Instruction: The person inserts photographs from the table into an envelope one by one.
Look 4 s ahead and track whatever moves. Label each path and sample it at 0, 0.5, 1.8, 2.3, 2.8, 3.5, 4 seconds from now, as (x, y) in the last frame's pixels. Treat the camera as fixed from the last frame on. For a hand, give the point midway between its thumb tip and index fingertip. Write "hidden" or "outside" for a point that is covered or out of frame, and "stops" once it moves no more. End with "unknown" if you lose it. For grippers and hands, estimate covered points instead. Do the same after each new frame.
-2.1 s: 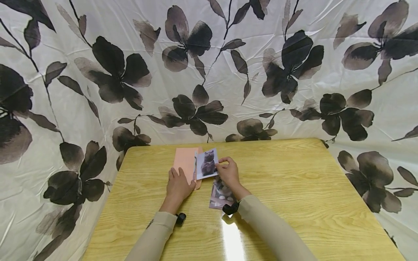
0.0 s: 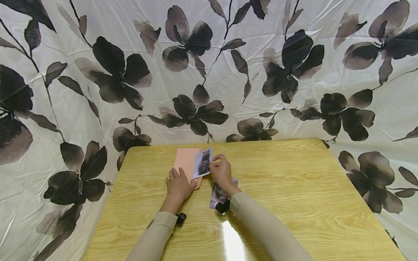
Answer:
right hand: (205, 161) (205, 162) (200, 163) (198, 163) (196, 166) (193, 167) (191, 168)

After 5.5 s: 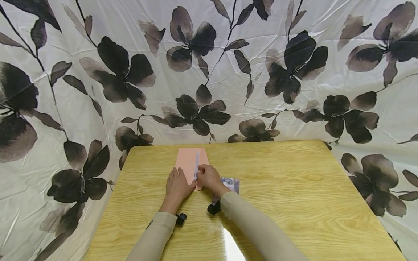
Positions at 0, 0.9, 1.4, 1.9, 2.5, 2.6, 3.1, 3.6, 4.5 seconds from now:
right hand: (192, 169) (209, 169) (220, 177) (227, 187) (227, 198) (227, 198) (226, 197) (226, 197) (224, 188)

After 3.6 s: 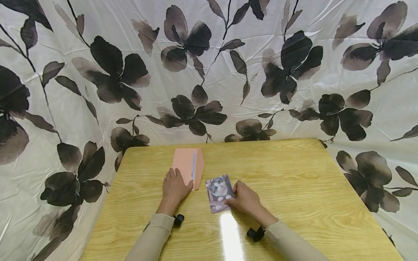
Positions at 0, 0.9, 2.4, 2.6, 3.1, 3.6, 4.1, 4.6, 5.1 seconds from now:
gray and white kitten photograph: (220, 194) (218, 192) (215, 167) (214, 165) (210, 163) (207, 162) stops
right hand: (223, 197) (221, 188) (219, 169) (218, 167) (213, 165) (210, 163) (208, 163) stops

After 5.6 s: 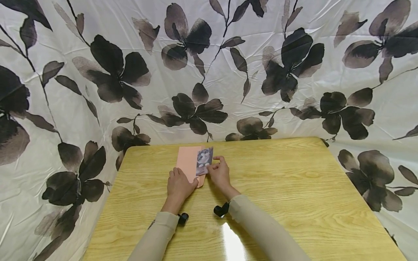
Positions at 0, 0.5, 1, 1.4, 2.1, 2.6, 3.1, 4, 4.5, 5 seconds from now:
right hand: (204, 162) (204, 161) (201, 162) (200, 163) (197, 164) (197, 166) (195, 167) (193, 170) stops

